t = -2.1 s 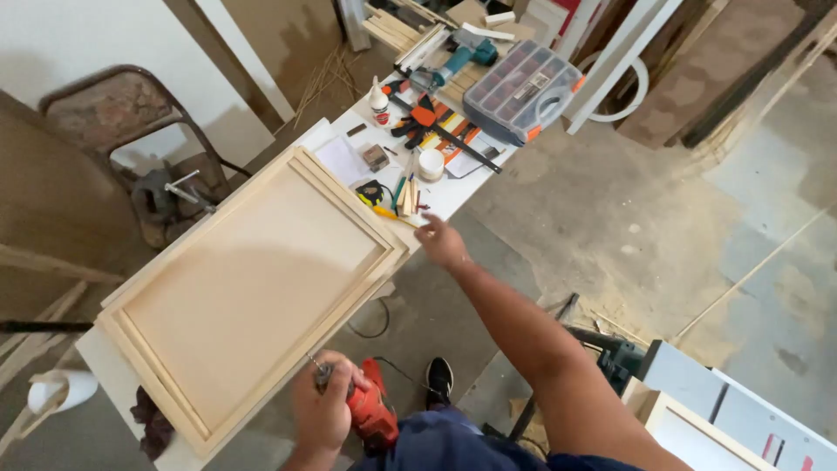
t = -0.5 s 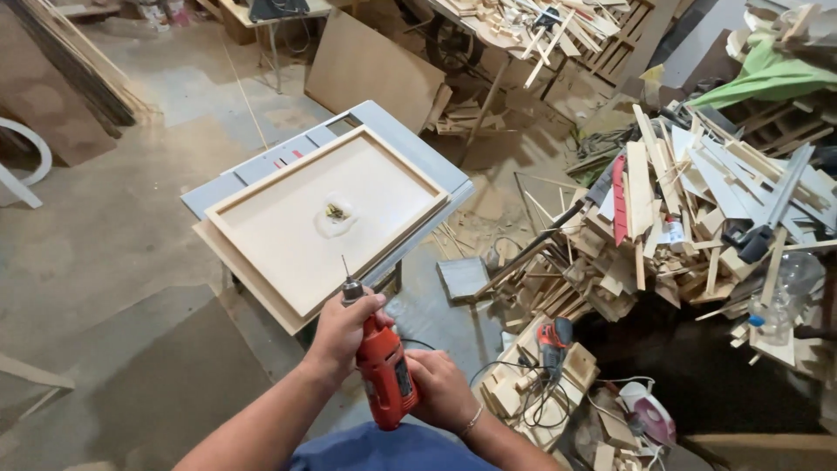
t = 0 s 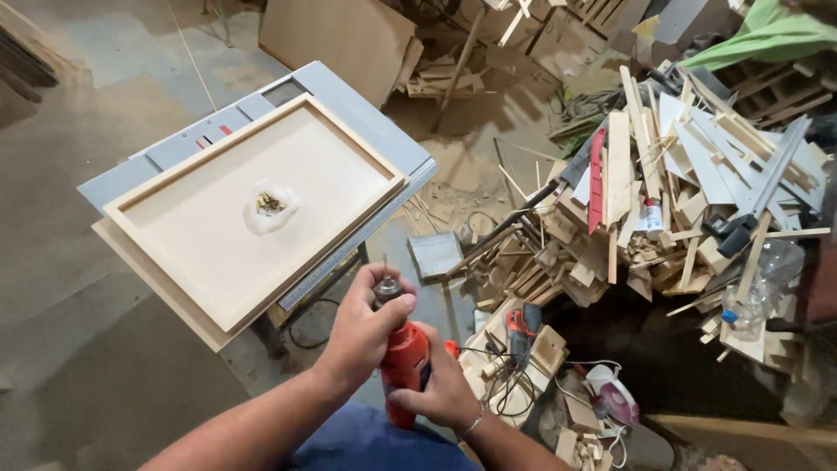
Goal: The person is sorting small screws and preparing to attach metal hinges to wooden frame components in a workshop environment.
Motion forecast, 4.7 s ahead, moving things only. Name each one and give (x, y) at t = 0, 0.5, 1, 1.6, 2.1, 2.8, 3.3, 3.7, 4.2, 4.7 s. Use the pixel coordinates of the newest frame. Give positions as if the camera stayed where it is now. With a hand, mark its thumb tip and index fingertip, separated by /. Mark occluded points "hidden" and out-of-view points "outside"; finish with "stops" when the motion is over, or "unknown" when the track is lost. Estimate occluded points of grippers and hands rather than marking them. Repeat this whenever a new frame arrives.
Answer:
red corded drill: (404, 356) (466, 247) (435, 132) (384, 130) (382, 131) (382, 126) stops
right hand: (390, 394)/(409, 323) (446, 245)/(469, 216) (418, 135)/(435, 113) (378, 131)/(387, 115) (376, 130)/(386, 118) (385, 120)/(383, 110) (367, 119)/(381, 114) (290, 195)/(280, 188) (279, 197)/(278, 194) (285, 203)/(285, 203)

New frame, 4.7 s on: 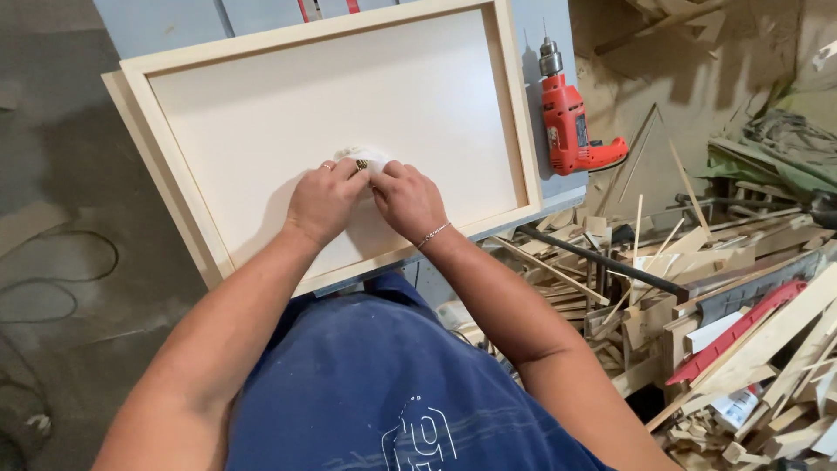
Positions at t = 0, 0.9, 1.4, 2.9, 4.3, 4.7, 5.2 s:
small clear plastic bag: (362, 164) (350, 170) (348, 159) (314, 182) stops
left hand: (358, 188)/(359, 180) (330, 179)/(320, 174) (336, 181)/(329, 170) (300, 180)/(311, 179) (262, 186)/(323, 149) (265, 187)/(328, 151) (280, 193)/(342, 160)
right hand: (377, 190)/(377, 186) (372, 178)/(369, 175) (347, 179)/(359, 161) (350, 172)/(340, 188) (318, 245)/(301, 235) (319, 252)/(299, 233) (288, 223)/(281, 203)

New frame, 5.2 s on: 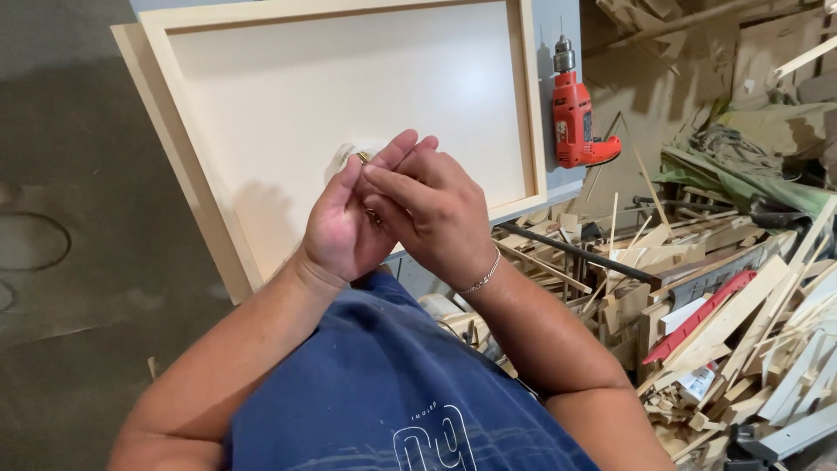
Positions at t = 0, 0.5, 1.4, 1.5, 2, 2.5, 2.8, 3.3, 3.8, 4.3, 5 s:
handful of small screws: (374, 217) (373, 216) (377, 215) (377, 215) (380, 214) (394, 219) (391, 218) (389, 215) (389, 217) (392, 215) (398, 215)
left hand: (353, 163)/(410, 135) (339, 154)/(414, 133) (346, 158)/(419, 140) (341, 158)/(418, 139) (307, 152)/(418, 135) (315, 155)/(437, 144) (309, 155)/(434, 142) (306, 157)/(427, 138) (300, 155)/(425, 139) (303, 154)/(425, 137) (310, 158)/(434, 142)
right hand: (372, 193)/(369, 171) (371, 198)/(369, 196) (372, 196)/(367, 176) (371, 199)/(365, 186) (438, 182)/(425, 166) (410, 207)/(414, 187) (429, 206)/(427, 210) (404, 244)/(393, 228) (419, 223)/(416, 198) (426, 221)/(422, 198) (421, 219)/(426, 187)

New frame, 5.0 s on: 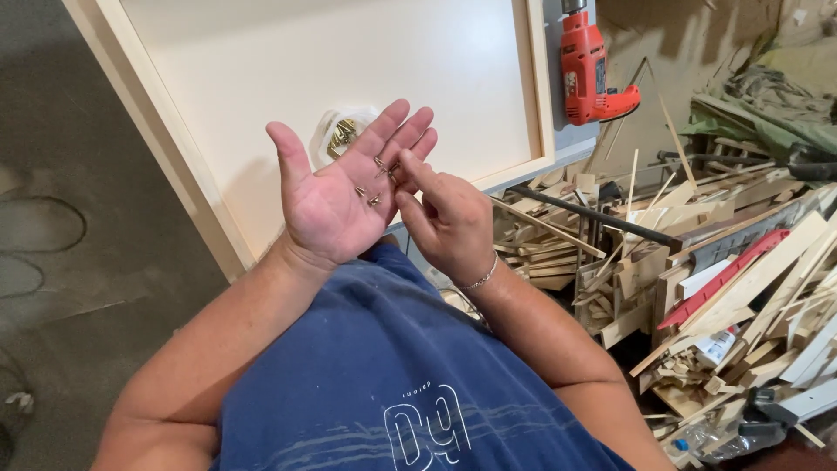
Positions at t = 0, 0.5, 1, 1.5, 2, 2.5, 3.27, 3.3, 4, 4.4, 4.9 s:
small clear plastic bag: (343, 133) (343, 133) (343, 133) (343, 133) (343, 133) (343, 133) (343, 133) (343, 133) (364, 133) (381, 141) (403, 115)
handful of small screws: (371, 191) (370, 190) (370, 187) (289, 202) hidden hidden (288, 101) stops
bunch of brass hinges: (343, 135) (343, 135) (343, 135) (343, 135) (343, 135) (343, 135) (343, 135) (343, 135) (343, 135) (363, 150) (382, 129)
left hand: (268, 133)/(408, 105) (264, 127)/(411, 109) (276, 123)/(411, 110) (284, 173)/(306, 184) (308, 132)/(320, 151) (291, 116)/(292, 115) (346, 150)/(335, 156) (357, 160)/(345, 166) (356, 165)/(344, 118) (376, 170)/(357, 151) (380, 107)/(381, 120)
right hand: (406, 191)/(406, 156) (415, 198)/(400, 187) (404, 214)/(390, 193) (437, 170)/(427, 160) (368, 164)/(365, 152) (379, 170)/(378, 156) (406, 114)/(408, 104) (403, 111)/(405, 102) (377, 170)/(369, 127) (403, 131)/(403, 140) (434, 92)/(435, 99)

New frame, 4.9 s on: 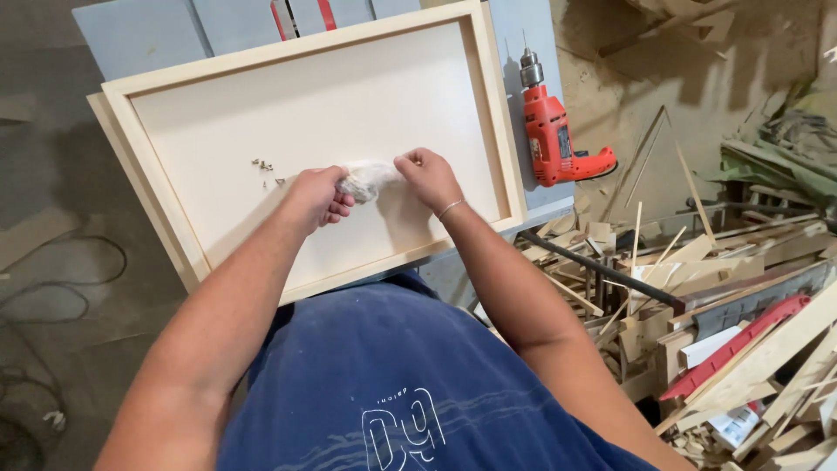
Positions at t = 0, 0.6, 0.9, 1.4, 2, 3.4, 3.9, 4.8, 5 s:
small clear plastic bag: (366, 179) (361, 180) (366, 172) (411, 145) (447, 158) (311, 221) stops
left hand: (346, 173)/(349, 183) (332, 171)/(335, 189) (312, 177)/(332, 197) (341, 194)/(340, 201) (389, 183)/(373, 160) (330, 206)/(322, 180) (335, 219)/(329, 211) (338, 206)/(334, 197) (339, 225)/(336, 224)
right hand: (394, 160)/(399, 164) (376, 193)/(378, 190) (384, 183)/(383, 182) (440, 133)/(438, 135) (464, 138)/(469, 143) (366, 187)/(372, 181) (375, 185)/(373, 175) (352, 235)/(355, 234) (374, 202)/(375, 193)

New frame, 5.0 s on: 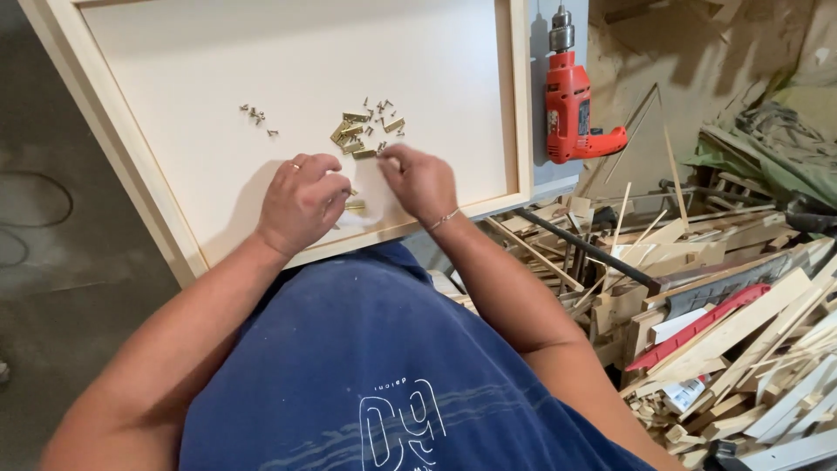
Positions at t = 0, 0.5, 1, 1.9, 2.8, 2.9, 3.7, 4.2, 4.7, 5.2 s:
small clear plastic bag: (360, 209) (358, 228) (354, 218) (342, 213) stops
bunch of brass hinges: (352, 133) (352, 133) (352, 133) (345, 132) (350, 130) (351, 125) (343, 206) (343, 206) (348, 208) (357, 208)
small brass hinge: (356, 118) (356, 118) (356, 118) (356, 118) (356, 118) (356, 118) (356, 118) (353, 121) (350, 205) hidden
left hand: (343, 190)/(341, 189) (343, 204)/(337, 210) (344, 215)/(334, 219) (323, 140)/(319, 136) (333, 146)/(323, 141) (331, 141)/(326, 138) (318, 156)/(313, 141) (339, 118)/(336, 116) (334, 209)/(329, 209) (348, 215)/(335, 222)
right hand: (380, 167)/(380, 156) (397, 135)/(396, 132) (382, 141)/(392, 135) (357, 159)/(361, 151) (360, 176)/(368, 173) (357, 186)/(357, 178) (349, 190)/(354, 183) (427, 154)/(406, 157) (457, 137)/(414, 134) (439, 136)/(422, 137)

